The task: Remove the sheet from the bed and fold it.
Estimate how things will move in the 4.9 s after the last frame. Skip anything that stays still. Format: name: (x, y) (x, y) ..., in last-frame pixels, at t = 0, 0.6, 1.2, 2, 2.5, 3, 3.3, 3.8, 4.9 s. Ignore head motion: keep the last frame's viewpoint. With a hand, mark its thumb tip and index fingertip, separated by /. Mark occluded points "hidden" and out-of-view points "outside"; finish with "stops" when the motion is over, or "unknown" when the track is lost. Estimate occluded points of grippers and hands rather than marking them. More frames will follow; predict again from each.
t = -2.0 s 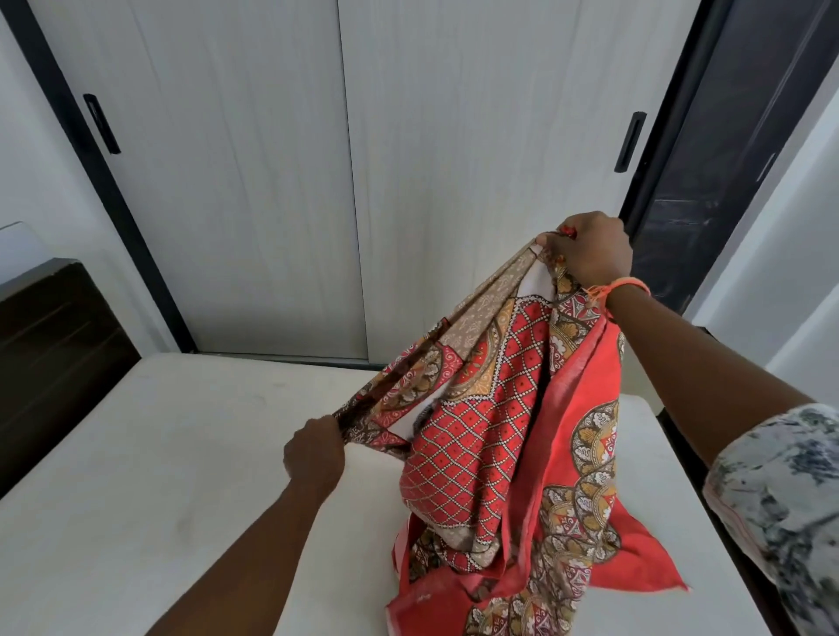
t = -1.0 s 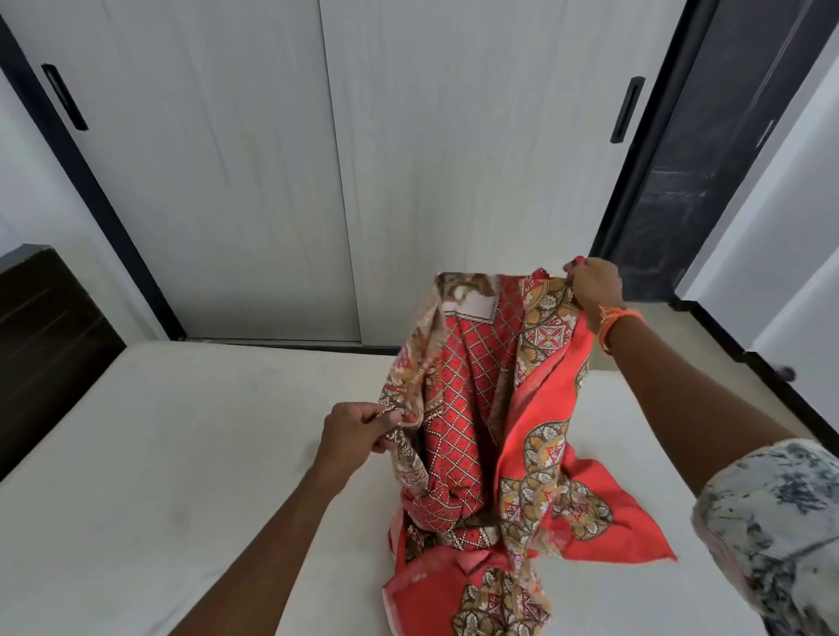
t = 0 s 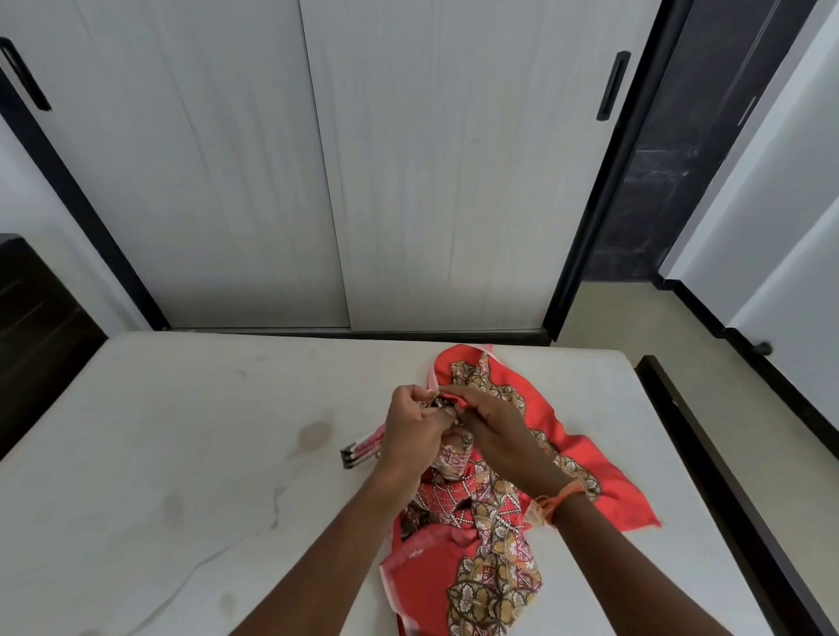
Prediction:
red patterned bed sheet: (482, 498) (468, 496) (485, 472) (503, 392) (501, 281) (351, 138) (291, 101) (43, 52) hidden
left hand: (452, 409)/(432, 396) (451, 405)/(452, 373) (420, 488)/(425, 435) (370, 284)/(365, 288) (362, 71)/(307, 50) outside outside unknown
right hand: (462, 406)/(437, 391) (464, 423)/(445, 396) (556, 310)/(543, 312) (687, 245)/(678, 264) (802, 47)/(769, 55) outside outside unknown

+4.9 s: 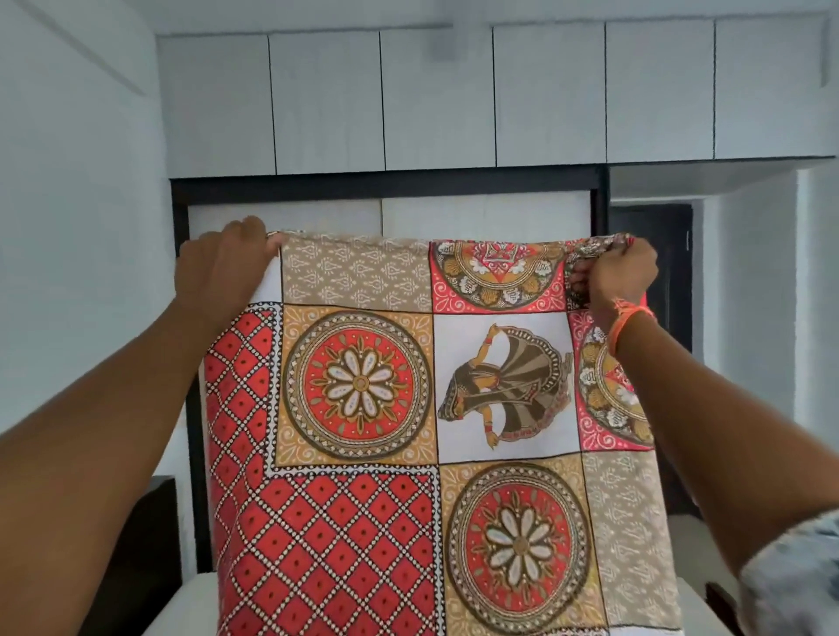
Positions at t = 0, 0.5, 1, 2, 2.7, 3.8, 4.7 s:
red patterned bed sheet: (439, 439) (409, 436) (417, 464) outside outside outside outside
left hand: (281, 242)/(244, 251) (275, 288)/(266, 294) (351, 359)/(336, 357) outside outside (419, 630)/(414, 611) outside
right hand: (622, 250)/(607, 253) (539, 286)/(527, 295) (503, 366)/(490, 369) outside outside (421, 625)/(426, 606) outside

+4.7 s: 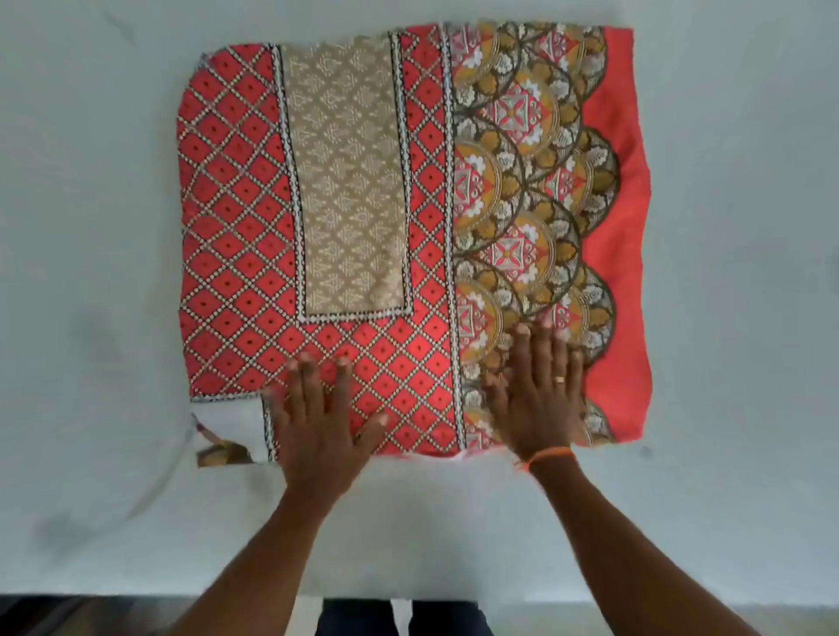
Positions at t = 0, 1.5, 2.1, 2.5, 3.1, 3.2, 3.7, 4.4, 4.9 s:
red patterned bed sheet: (413, 243) (407, 283) hidden (447, 312) (413, 404) (405, 387) (407, 287) (397, 236) (397, 236)
left hand: (381, 413)/(338, 361) (261, 106)/(265, 77) unknown
right hand: (494, 375)/(531, 331) (551, 108)/(554, 97) unknown

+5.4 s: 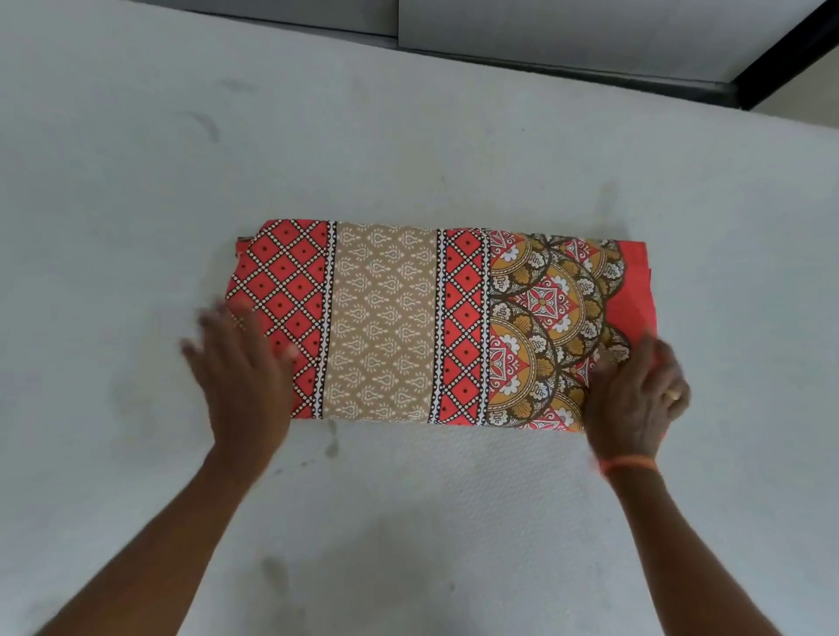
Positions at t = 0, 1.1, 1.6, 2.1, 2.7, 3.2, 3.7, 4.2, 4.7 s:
red patterned bed sheet: (439, 325) (428, 459) (435, 464) (435, 461) (563, 446) (572, 453) (559, 444) (570, 439) (577, 438)
left hand: (303, 346)/(245, 309) (339, 445)/(304, 388) (251, 430)/(226, 431) (256, 438)/(248, 409) (690, 460)/(654, 389) (613, 431)/(592, 346) (574, 574)/(609, 509) (619, 581)/(617, 499) (625, 481)/(609, 504)
right hand: (598, 361)/(647, 338) (472, 420)/(506, 372) (387, 459)/(436, 398) (388, 445)/(435, 390) (735, 392)/(637, 389) (682, 399)/(673, 422) (670, 535)/(670, 547) (709, 518)/(654, 515) (699, 530)/(699, 509)

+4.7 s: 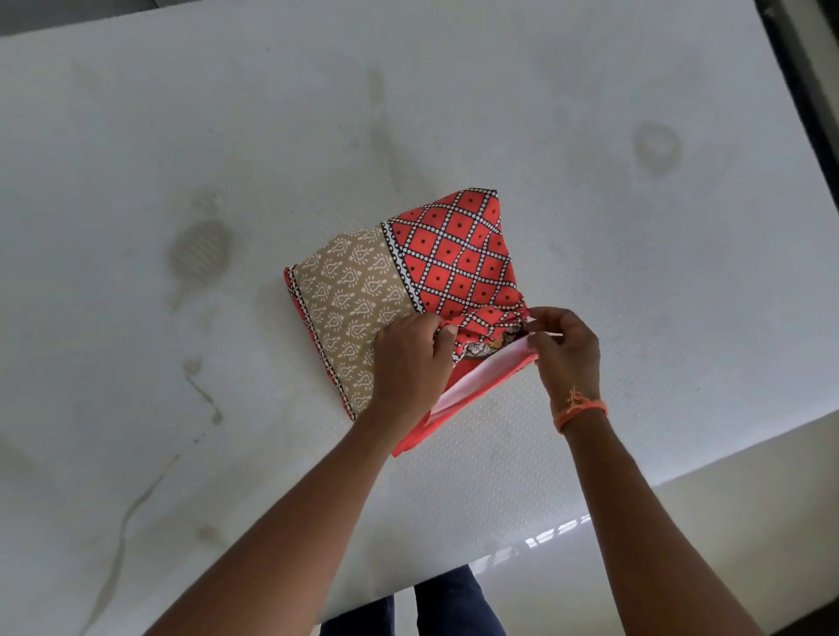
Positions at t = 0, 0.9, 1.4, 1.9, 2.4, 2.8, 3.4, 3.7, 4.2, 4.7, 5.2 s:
red patterned bed sheet: (409, 308) (410, 309) (413, 311) (410, 310) (411, 310) (414, 314) (414, 313) (414, 313) (417, 315) (417, 322) (427, 336)
left hand: (445, 322)/(437, 346) (462, 407)/(486, 384) (440, 373)/(444, 349) (486, 292)/(530, 267) (482, 337)/(475, 323) (436, 305)/(455, 313) (489, 388)/(482, 349) (482, 371)/(475, 375) (475, 302)/(479, 306) (471, 317)/(484, 322) (488, 266)/(524, 260)
right hand: (533, 336)/(526, 319) (531, 346)/(532, 349) (545, 387)/(564, 394) (512, 317)/(500, 326) (516, 301)/(512, 312) (477, 337)/(494, 294) (495, 354)/(489, 323) (535, 318)/(514, 326) (536, 339)/(534, 316) (507, 356)/(511, 344) (518, 335)/(526, 344)

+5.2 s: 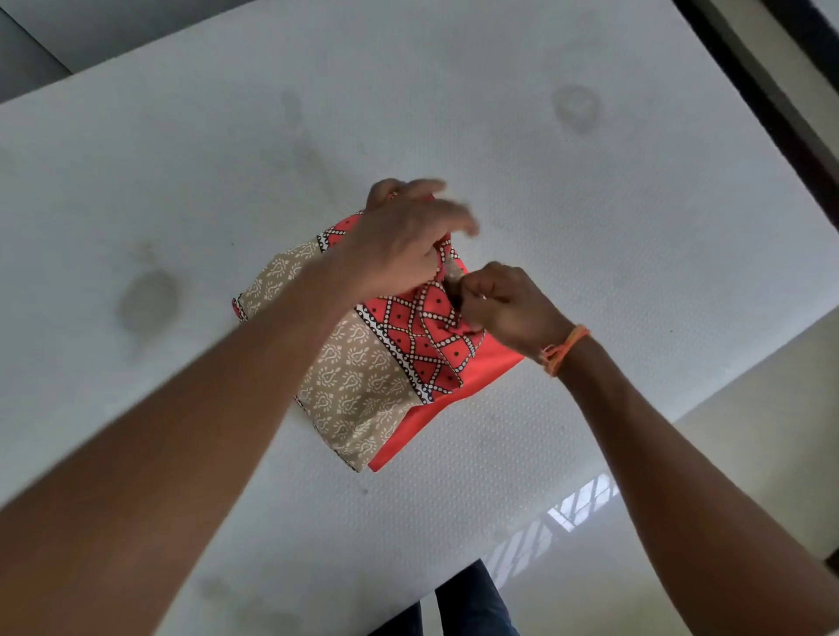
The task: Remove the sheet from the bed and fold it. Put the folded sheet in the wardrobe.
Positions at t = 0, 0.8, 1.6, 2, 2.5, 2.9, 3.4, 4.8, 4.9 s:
red patterned bed sheet: (378, 334) (399, 338) (379, 327) (366, 370) hidden hidden hidden outside outside
left hand: (421, 252)/(457, 239) (445, 235)/(423, 207) (327, 305)/(260, 320) (328, 430)/(320, 413) unknown
right hand: (463, 313)/(472, 319) (513, 313)/(512, 354) (414, 308)/(460, 284) (436, 348)/(425, 342) unknown

